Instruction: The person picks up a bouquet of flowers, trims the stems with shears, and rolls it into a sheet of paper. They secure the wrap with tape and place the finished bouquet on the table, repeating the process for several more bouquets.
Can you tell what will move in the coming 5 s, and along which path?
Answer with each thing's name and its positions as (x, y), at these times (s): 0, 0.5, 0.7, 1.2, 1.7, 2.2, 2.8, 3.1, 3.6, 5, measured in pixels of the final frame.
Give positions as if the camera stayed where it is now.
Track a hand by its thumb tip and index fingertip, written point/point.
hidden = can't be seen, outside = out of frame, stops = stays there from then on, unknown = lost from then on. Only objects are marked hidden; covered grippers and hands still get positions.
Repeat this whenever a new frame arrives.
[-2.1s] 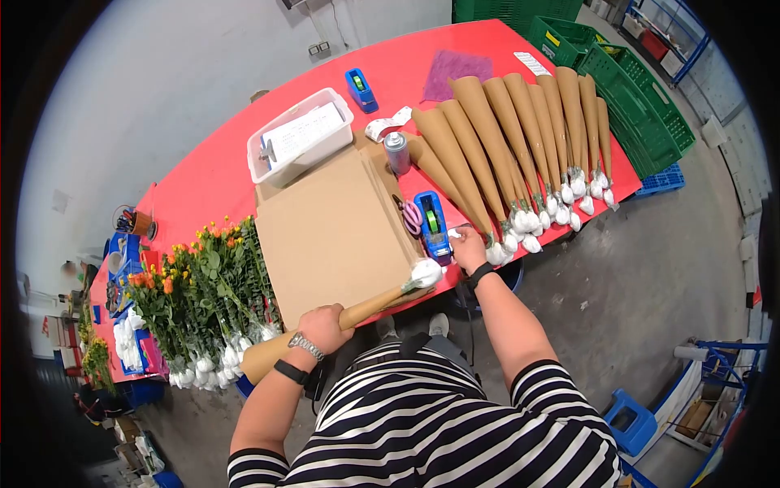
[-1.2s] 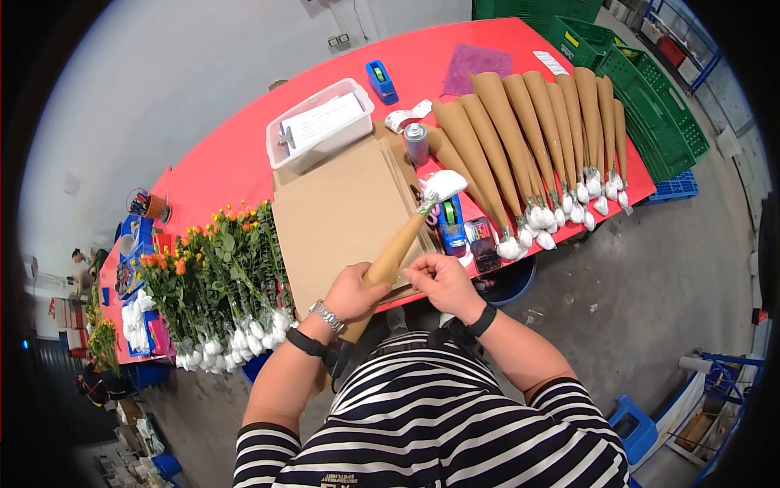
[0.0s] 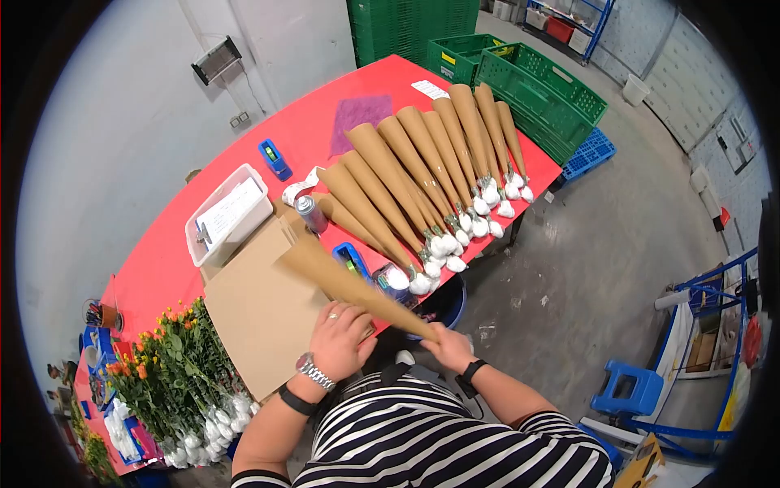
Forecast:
bouquet wrapped in brown paper cone: (360, 293) (456, 143) (425, 165) hidden hidden hidden hidden hidden hidden hidden
orange and yellow rose bouquet: hidden hidden hidden (193, 370) (186, 367) (145, 383) (185, 316) (230, 304) (254, 339) (249, 351)
left hand: (370, 341)/(366, 321) (303, 394)/(296, 392) (278, 399)/(276, 401) (216, 389)/(218, 390) (209, 380)/(214, 387) (152, 385)/(158, 386) (237, 373)/(239, 362) (282, 354)/(279, 339) (296, 366)/(294, 357) (277, 396)/(278, 387)
right hand: (423, 342)/(430, 327) (464, 209)/(476, 191) (431, 290)/(435, 287) (484, 366)/(483, 372) (455, 400)/(460, 407) (411, 391)/(415, 397) (211, 367)/(208, 349) (264, 340)/(256, 331) (299, 328)/(281, 315) (285, 344)/(281, 338)

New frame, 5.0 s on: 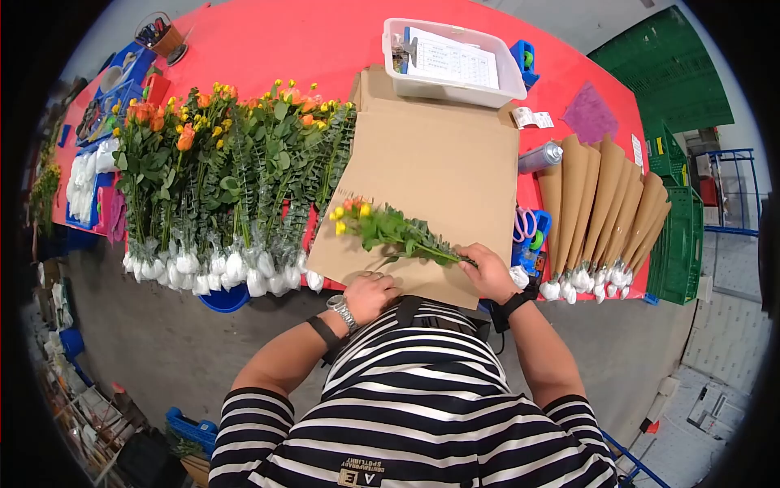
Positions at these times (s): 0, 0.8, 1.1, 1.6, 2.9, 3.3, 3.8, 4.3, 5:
orange and yellow rose bouquet: (417, 240) (426, 228) (433, 230) (424, 224) (374, 316) (367, 273) (371, 258) (414, 232) (440, 206)
pink-handled shears: (524, 222) (524, 222) (524, 222) (524, 222) hidden (518, 327) (456, 389) (474, 367) (503, 320)
left hand: (393, 304)/(400, 293) (375, 248)/(374, 235) (384, 239)/(382, 228) (434, 288)/(428, 271) (386, 367)/(408, 342) (385, 343)/(403, 331) (373, 334)/(385, 321) (395, 306)/(399, 303) (417, 275)/(420, 278)
right hand: (463, 266)/(460, 255) (483, 259)/(483, 244) (489, 262)/(489, 247) (477, 263)/(476, 250) (528, 218)/(529, 207) (532, 340)/(507, 293) (453, 409)/(427, 378) (460, 376)/(437, 357) (493, 311)/(466, 316)

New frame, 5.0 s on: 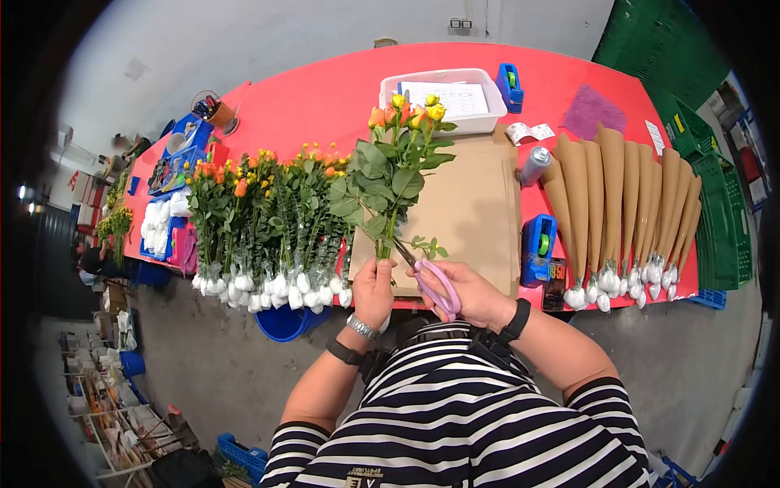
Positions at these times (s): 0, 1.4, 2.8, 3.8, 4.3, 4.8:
orange and yellow rose bouquet: (388, 201) (293, 256) (328, 208) (479, 172) (428, 215) (420, 257)
brown wrapping paper sheet: (441, 220) (441, 220) (441, 220) (441, 220) (427, 210) (428, 210)
pink-handled shears: (425, 273) (510, 243) (511, 219) (519, 213) stops
small yellow rose sprig: (428, 246) (456, 200) hidden hidden hidden hidden
left hand: (385, 260)/(394, 266) (305, 318)/(319, 320) (383, 269)/(384, 256) (460, 264)/(453, 237) (422, 290)/(419, 285) (414, 257)/(409, 254)
right hand: (421, 270)/(410, 282) (471, 217)/(469, 210) (516, 225)/(517, 225) (499, 253)/(495, 230) (477, 248)/(475, 233) (474, 273)/(467, 264)

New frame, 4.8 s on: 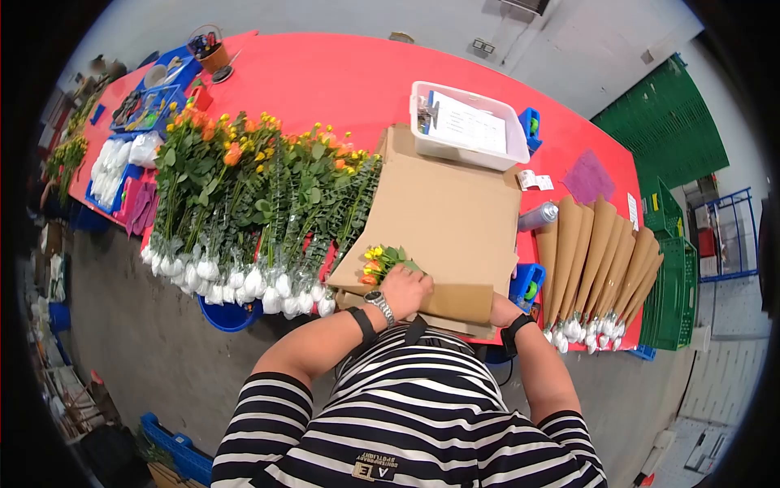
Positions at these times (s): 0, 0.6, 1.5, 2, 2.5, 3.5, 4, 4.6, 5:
orange and yellow rose bouquet: (420, 287) (455, 281) (433, 283) (433, 304) (463, 326) (499, 328) (496, 327) (477, 327) (496, 331)
brown wrapping paper sheet: (433, 238) (421, 273) (406, 281) (408, 294) (421, 312) (445, 312) (450, 305) (433, 325) (455, 328)
left hand: (432, 293)/(426, 288) (447, 254)/(438, 245) (436, 298)/(441, 285) (433, 322)/(432, 309) (467, 340)/(458, 322) (490, 349)/(480, 330) (497, 350)/(493, 331) (472, 337)/(456, 322) (494, 338)/(476, 326)
right hand: (475, 313)/(467, 302) (457, 305)/(473, 285) (465, 308)/(475, 295) (465, 322)/(474, 315) (486, 341)/(496, 330) (501, 342)/(509, 334) (499, 356)/(501, 344) (531, 306)/(534, 305) (506, 331)/(506, 339)

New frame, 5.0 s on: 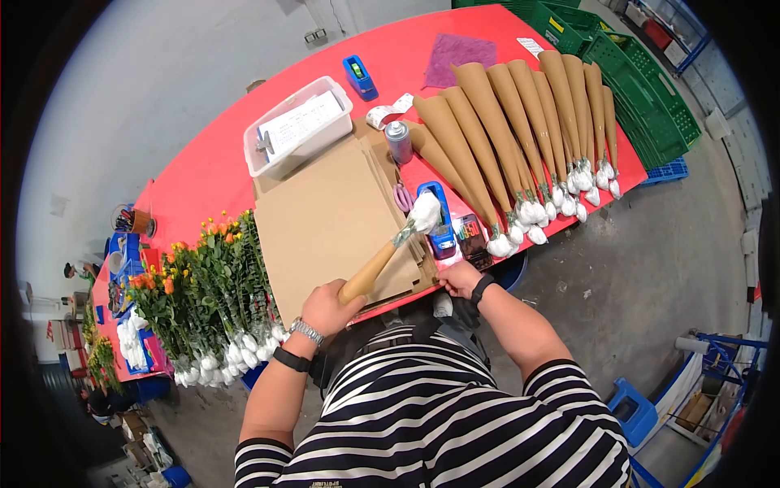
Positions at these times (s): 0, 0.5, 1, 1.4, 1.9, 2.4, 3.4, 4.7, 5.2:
orange and yellow rose bouquet: (350, 293) (373, 303) (398, 287) (487, 171) (513, 123) (488, 135) hidden hidden hidden
brown wrapping paper sheet: (335, 307) (365, 315) (382, 297) (479, 158) (509, 115) (483, 127) hidden hidden hidden
orange and yellow rose bouquet: hidden hidden hidden hidden hidden (157, 339) (150, 334) (327, 286) (282, 284)
left hand: (363, 299)/(348, 295) (382, 287)/(385, 303) (405, 279)/(397, 297) (424, 280)/(421, 266) (317, 341)/(312, 345) (236, 340)/(239, 341) (167, 337)/(161, 338) (320, 320)/(317, 288) (369, 293)/(359, 265)
right hand: (434, 269)/(438, 277) (390, 279)/(404, 281) (440, 295)/(444, 283) (517, 238)/(521, 222) (526, 185)/(524, 183) (482, 302)/(483, 306) (505, 353)/(510, 356) (381, 297)/(373, 283) (385, 282)/(374, 269)

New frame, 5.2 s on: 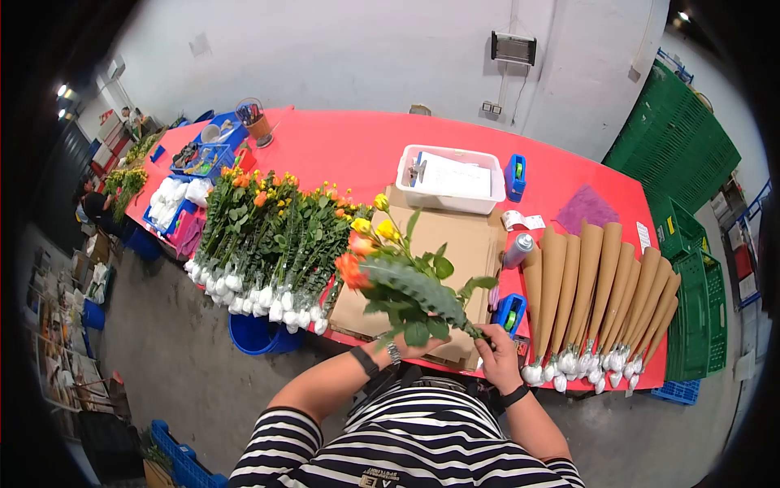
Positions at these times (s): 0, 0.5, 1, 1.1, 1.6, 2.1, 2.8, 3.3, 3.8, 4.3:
orange and yellow rose bouquet: (420, 293) (388, 297) (392, 309) (396, 310) (394, 297) (389, 306) (382, 310) (402, 319) (424, 340) (441, 338)
brown wrapping paper sheet: (427, 271) (419, 278) (412, 286) (415, 289) (386, 305) (382, 310) (380, 320) (387, 317) (388, 333) (400, 326)
left hand: (441, 343)/(448, 318) (395, 347)/(394, 345) (397, 319)/(394, 317) (402, 310)/(397, 309) (414, 299)/(409, 291) (406, 324)/(411, 314) (400, 332)/(403, 324) (416, 346)/(417, 332) (437, 367)/(431, 347) (443, 360)/(440, 346)
right hand: (474, 344)/(474, 330) (446, 327)/(446, 318) (448, 339)/(446, 332) (457, 334)/(458, 327) (418, 326)/(432, 310) (416, 338)/(427, 326) (417, 340)/(431, 333) (439, 352)/(450, 344) (455, 368)/(466, 362) (458, 363)/(472, 360)

